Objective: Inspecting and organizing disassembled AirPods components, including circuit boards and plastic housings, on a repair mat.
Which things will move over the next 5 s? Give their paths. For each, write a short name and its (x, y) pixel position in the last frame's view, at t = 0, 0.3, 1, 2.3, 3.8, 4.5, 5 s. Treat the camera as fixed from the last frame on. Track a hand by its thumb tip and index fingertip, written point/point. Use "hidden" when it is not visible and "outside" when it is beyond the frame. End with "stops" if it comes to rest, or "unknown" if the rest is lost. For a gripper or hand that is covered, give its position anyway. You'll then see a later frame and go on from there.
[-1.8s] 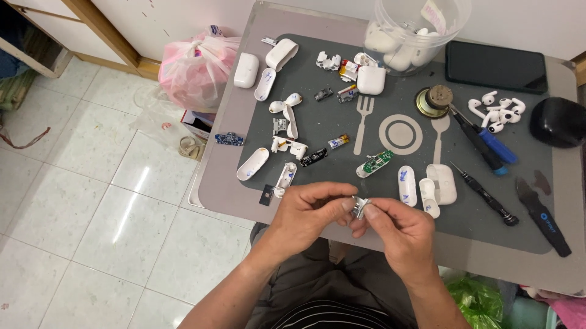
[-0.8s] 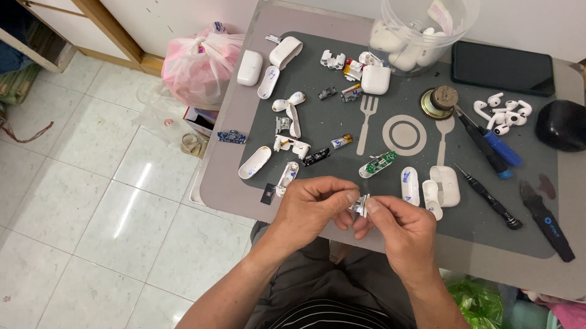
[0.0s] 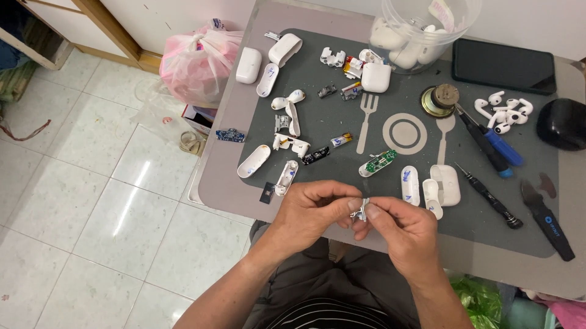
silver metal case hinge: (361, 210) (359, 211) (361, 208) (286, 181) (262, 110) stops
silver metal case hinge: (282, 122) (282, 122) (282, 122) (282, 122) (349, 193) (378, 201) (385, 202)
left hand: (358, 203)/(363, 200) (358, 202)/(361, 199) (357, 214)/(362, 200) (279, 184)/(286, 175) (339, 187)/(349, 177) (370, 201)/(381, 188) (376, 203)/(386, 203)
right hand: (370, 209)/(359, 205) (368, 211)/(358, 206) (369, 215)/(364, 208) (368, 216)/(361, 213) (371, 217)/(365, 200) (383, 211)/(374, 207) (391, 206)/(382, 195)

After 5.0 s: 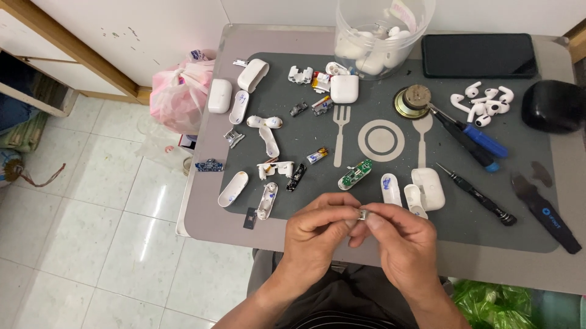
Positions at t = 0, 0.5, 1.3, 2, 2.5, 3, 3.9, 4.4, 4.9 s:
left hand: (351, 218)/(359, 217) (359, 228)/(357, 214) (367, 227)/(364, 205) (369, 228)/(366, 206) (369, 230)/(366, 204) (370, 228)/(367, 206) (364, 227)/(366, 206) (360, 225)/(367, 211) (367, 232)/(368, 202)
right hand: (370, 218)/(361, 208) (373, 218)/(371, 204) (375, 216)/(373, 195) (379, 216)/(375, 196) (380, 218)/(375, 197) (378, 217)/(374, 198) (367, 225)/(370, 200) (365, 228)/(370, 208) (370, 219)/(367, 215)

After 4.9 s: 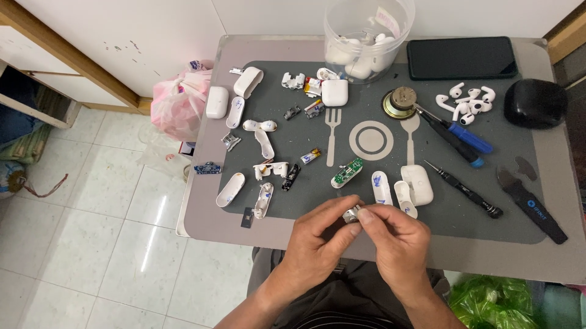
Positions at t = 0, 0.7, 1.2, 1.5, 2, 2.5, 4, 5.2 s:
silver metal case hinge: (353, 214) (356, 213) (355, 215) (356, 216) (354, 215) (357, 220) (367, 210) (368, 214)
right hand: (363, 214)/(359, 210) (370, 215)/(366, 208) (367, 217)/(367, 208) (369, 217)/(368, 208) (370, 219)/(367, 208) (369, 220)/(362, 212) (375, 203)/(367, 206) (381, 211)/(369, 201)

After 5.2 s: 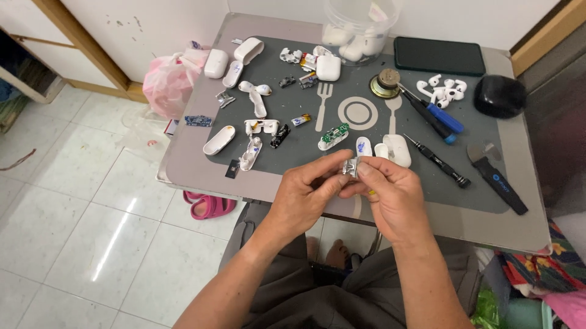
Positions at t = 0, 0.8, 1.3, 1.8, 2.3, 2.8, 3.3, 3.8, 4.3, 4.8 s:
silver metal case hinge: (351, 167) (352, 169) (350, 168) (351, 169) (347, 175) (347, 188) (343, 206) (346, 192) (339, 175) (339, 177)
left hand: (347, 177)/(350, 150) (344, 177)/(351, 153) (345, 174)/(350, 156) (347, 175)/(354, 154) (348, 180)/(354, 163) (353, 197)/(354, 180) (354, 209)/(361, 190) (353, 193)/(360, 182) (333, 174)/(344, 163) (336, 180)/(342, 159)
right hand: (363, 168)/(352, 162) (363, 172)/(353, 163) (361, 172)/(353, 163) (361, 173)/(354, 163) (355, 184)/(353, 168) (353, 193)/(348, 179) (346, 215)/(345, 202) (347, 203)/(343, 189) (350, 182)/(347, 169) (352, 185)/(355, 173)

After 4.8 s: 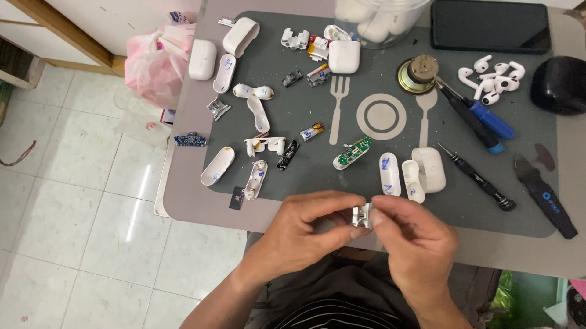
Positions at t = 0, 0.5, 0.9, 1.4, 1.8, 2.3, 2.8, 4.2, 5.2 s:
silver metal case hinge: (363, 216) (362, 213) (365, 215) (277, 180) (234, 128) (239, 139) stops
small flat silver hinge plate: (226, 22) (226, 22) (226, 22) (226, 22) (226, 22) (226, 22) (226, 22) (230, 18) (361, 203)
left hand: (360, 228)/(367, 202) (356, 230)/(364, 200) (362, 232)/(368, 208) (276, 197)/(270, 173) (233, 139)/(224, 113) (190, 130)/(192, 115) (197, 102)/(207, 106) (215, 21)/(231, 31) (348, 206)/(358, 193)
right hand: (376, 213)/(380, 199) (373, 212)/(377, 196) (379, 203)/(376, 191) (367, 217)/(359, 206) (365, 216)/(357, 205) (366, 216)/(360, 202) (366, 217)/(358, 203) (371, 207)/(361, 195) (367, 215)/(363, 196)

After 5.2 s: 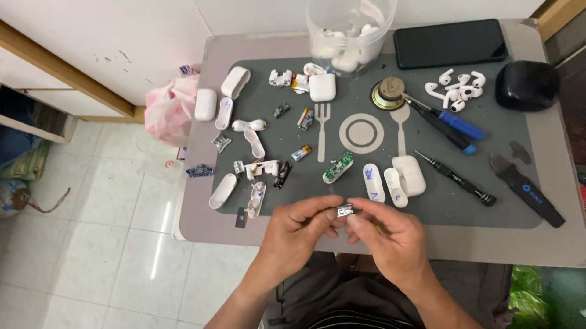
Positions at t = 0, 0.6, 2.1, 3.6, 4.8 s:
small flat silver hinge plate: (345, 210) (342, 209) (348, 216) (330, 206) (320, 207)
white case lid with blue writing: (374, 183) (374, 183) (374, 183) (364, 208) (348, 202)
left hand: (332, 213)/(341, 201) (337, 218)/(342, 211) (336, 225)/(351, 223) (331, 214)/(335, 199) (324, 212)/(327, 208)
right hand: (353, 220)/(349, 204) (352, 217)/(348, 203) (354, 218)/(347, 213) (371, 219)/(378, 212) (355, 209)/(352, 203)

